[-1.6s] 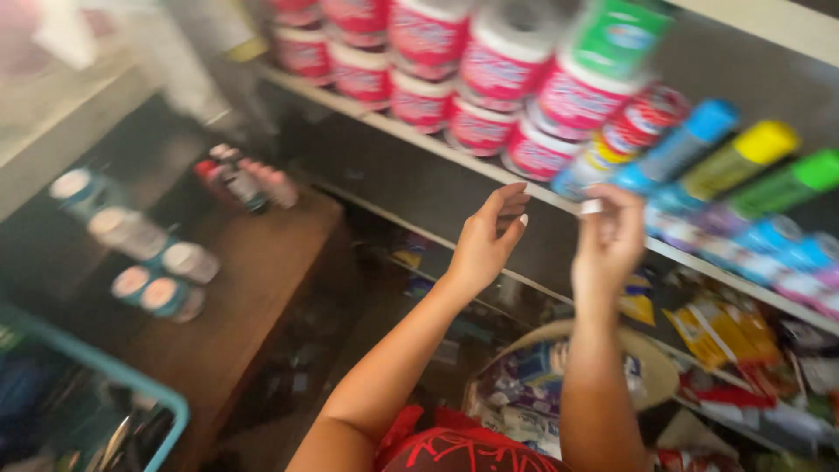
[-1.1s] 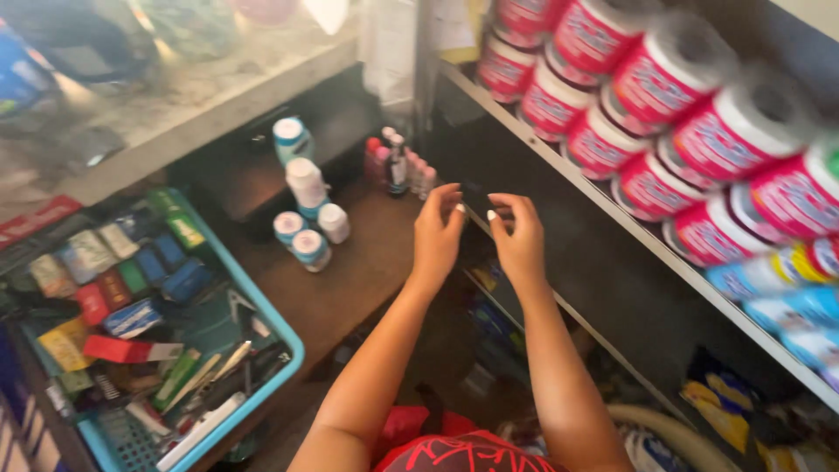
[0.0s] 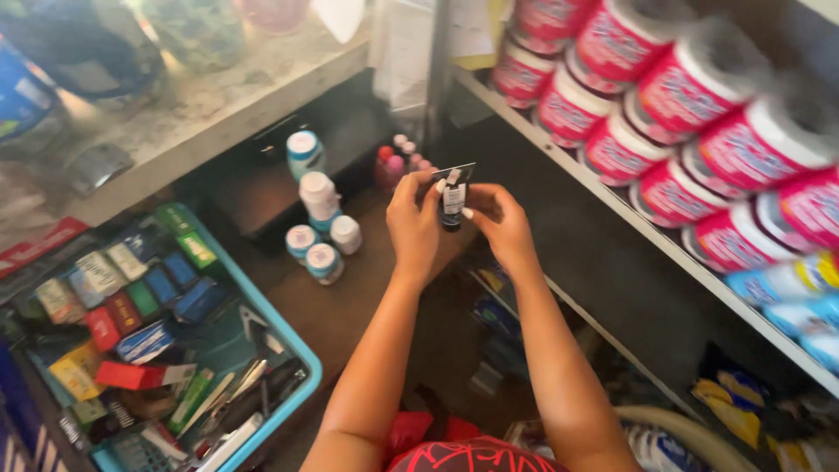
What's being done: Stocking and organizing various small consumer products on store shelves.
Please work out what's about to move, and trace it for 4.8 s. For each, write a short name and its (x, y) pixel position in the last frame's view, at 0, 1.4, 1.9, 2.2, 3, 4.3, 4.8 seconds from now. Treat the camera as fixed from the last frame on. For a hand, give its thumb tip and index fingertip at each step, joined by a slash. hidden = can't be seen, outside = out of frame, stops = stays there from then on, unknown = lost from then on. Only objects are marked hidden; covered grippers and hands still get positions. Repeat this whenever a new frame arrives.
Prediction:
black tube with white label: (454, 197) outside outside outside stops
small blue powder bottle: (324, 264) (324, 264) (324, 264) (324, 264) (324, 264) (349, 248) (547, 292)
left hand: (436, 186)/(433, 176) outside outside outside (412, 293)/(385, 265) (367, 269)/(330, 246) (533, 329)/(524, 277)
right hand: (465, 212)/(468, 190) outside outside outside (455, 281)/(448, 262) (375, 271)/(362, 230) (547, 317)/(566, 274)

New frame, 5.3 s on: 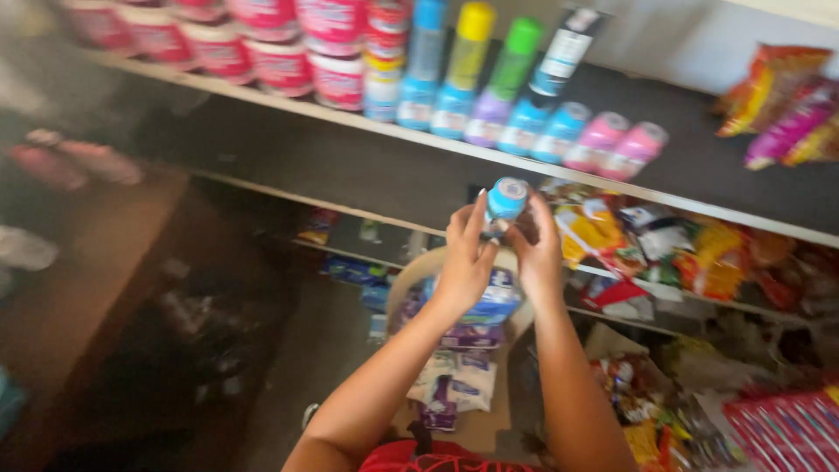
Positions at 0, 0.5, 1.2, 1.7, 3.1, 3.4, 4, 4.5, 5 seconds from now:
small blue powder bottle: (505, 206) (681, 183) (652, 166) (674, 174) stops
small blue powder bottle: hidden hidden hidden hidden (49, 283) (54, 282) (19, 287) (133, 255) (318, 222)
left hand: (492, 246)/(481, 194) (636, 214)/(652, 170) (632, 155)/(643, 132) (571, 189)/(571, 138) (78, 287)/(22, 292) (93, 288)/(50, 286) (58, 301)/(6, 285) (150, 281)/(107, 236) (311, 247)/(302, 196)
right hand: (506, 228)/(524, 190) (655, 202)/(674, 180) (640, 185)/(651, 164) (664, 206)/(676, 192) (91, 303)/(50, 265) (86, 298)/(42, 260) (79, 290)/(27, 257) (172, 257)/(156, 218) (345, 230)/(344, 192)

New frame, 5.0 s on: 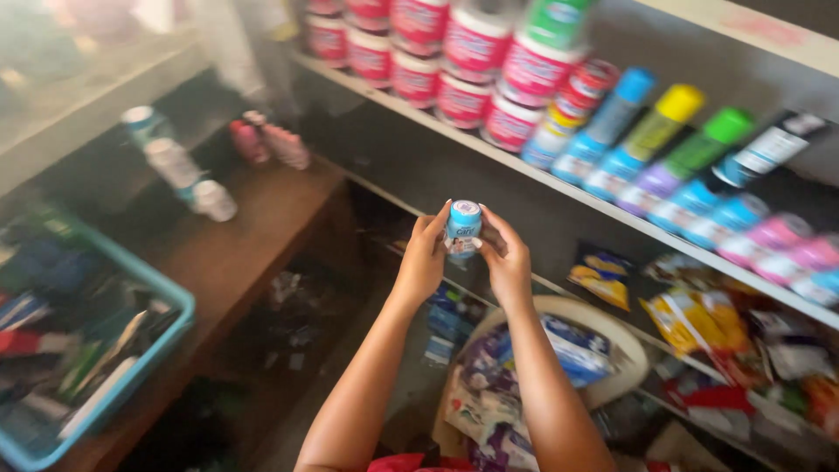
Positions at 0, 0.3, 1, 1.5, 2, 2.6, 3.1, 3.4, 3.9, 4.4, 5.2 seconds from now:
small blue powder bottle: (463, 228) (579, 254) outside outside outside outside stops
small white powder bottle: (170, 161) (170, 161) (170, 161) (170, 161) (170, 161) (170, 161) (170, 161) (170, 161) (170, 161) (192, 161) (270, 195)
left hand: (442, 249)/(450, 203) (540, 267)/(562, 228) (778, 322)/(819, 285) (744, 298)/(771, 265) (734, 294)/(758, 261) (605, 263)/(607, 227) (425, 233)/(413, 205) (326, 229)/(302, 206) (227, 191)/(193, 175) (209, 178)/(192, 166) (229, 194)/(232, 181)
right hand: (474, 241)/(481, 208) (570, 267)/(590, 237) (832, 308)/outside (826, 292)/outside (819, 303)/outside (682, 279)/(694, 259) (454, 235)/(447, 219) (352, 233)/(341, 212) (258, 192)/(244, 162) (225, 183)/(223, 131) (280, 210)/(287, 181)

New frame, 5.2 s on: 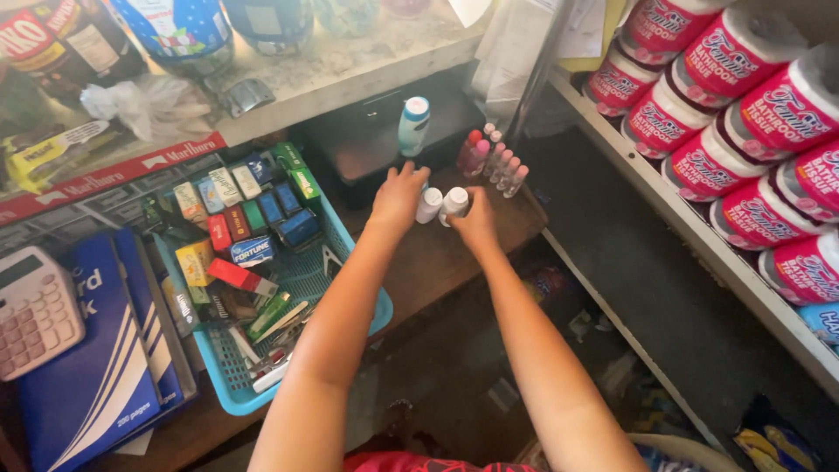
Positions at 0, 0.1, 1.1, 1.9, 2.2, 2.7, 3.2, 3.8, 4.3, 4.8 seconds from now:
small blue powder bottle: hidden hidden (673, 341) outside outside outside outside outside outside outside
left hand: (417, 189)/(425, 177) (415, 191)/(425, 175) (647, 339)/(697, 303) outside outside outside outside outside outside (746, 399)/(748, 349)
right hand: (446, 216)/(465, 191) (447, 219)/(467, 191) (637, 340)/(652, 314) outside outside outside outside outside outside (806, 426)/(810, 401)

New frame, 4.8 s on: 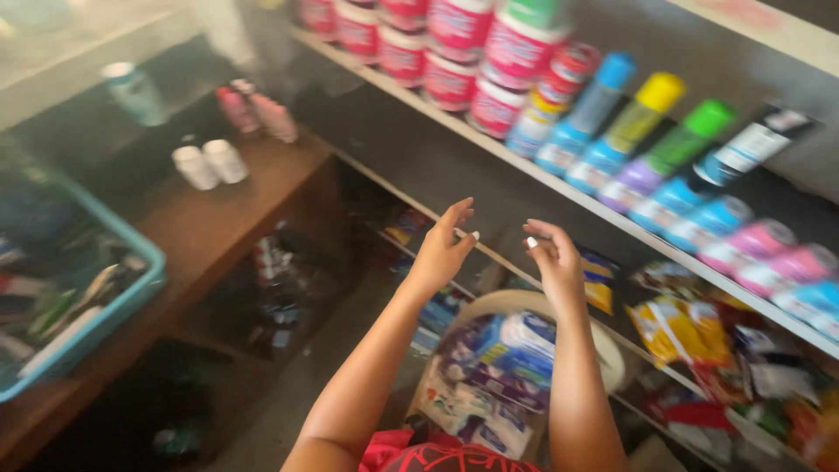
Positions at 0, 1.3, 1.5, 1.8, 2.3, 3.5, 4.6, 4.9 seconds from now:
small white powder bottle: (225, 161) (256, 176) (263, 173) (306, 176) (434, 198) outside outside outside
left hand: (476, 236)/(469, 198) (280, 202)/(248, 181) (285, 202)/(252, 176) (320, 209)/(295, 176) (434, 236)/(422, 192) (782, 357)/(820, 317) (825, 314)/outside (772, 326)/(818, 293)
right hand: (531, 241)/(531, 223) (284, 206)/(275, 170) (294, 207)/(288, 171) (339, 216)/(332, 174) (450, 246)/(458, 204) (813, 350)/outside outside outside

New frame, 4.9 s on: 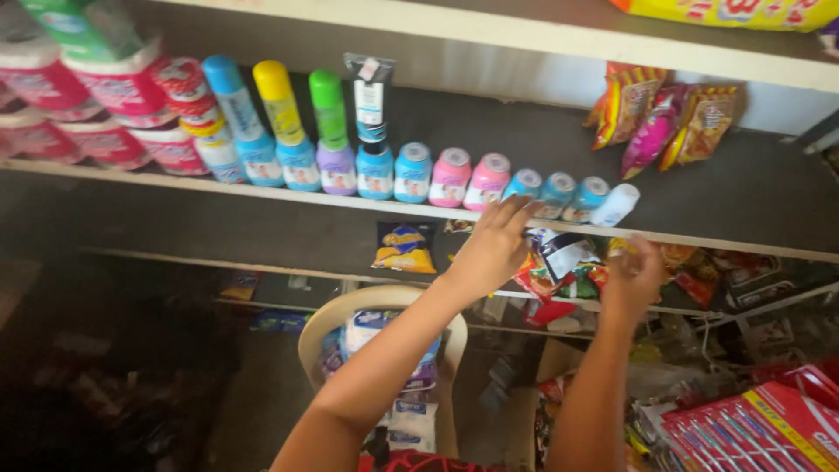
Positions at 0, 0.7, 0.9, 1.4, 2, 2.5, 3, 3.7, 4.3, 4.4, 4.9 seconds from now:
small white powder bottle: outside outside outside outside outside outside (99, 307) (356, 242) (588, 217) (626, 204) (635, 198)
left hand: (524, 245)/(537, 201) (277, 289)/(250, 256) (192, 309)/(153, 277) outside outside (6, 357)/outside (170, 316)/(137, 285) (375, 266)/(368, 222) (533, 246)/(548, 194) (529, 230)/(544, 180) (492, 222)/(505, 173)
right hand: (617, 254)/(632, 237) (374, 257)/(375, 237) (293, 268)/(291, 249) (86, 325)/(70, 309) (9, 351)/outside (16, 341)/outside (181, 295)/(171, 267) (394, 251)/(399, 224) (585, 234)/(607, 205) (619, 222)/(643, 196) (636, 215)/(645, 190)

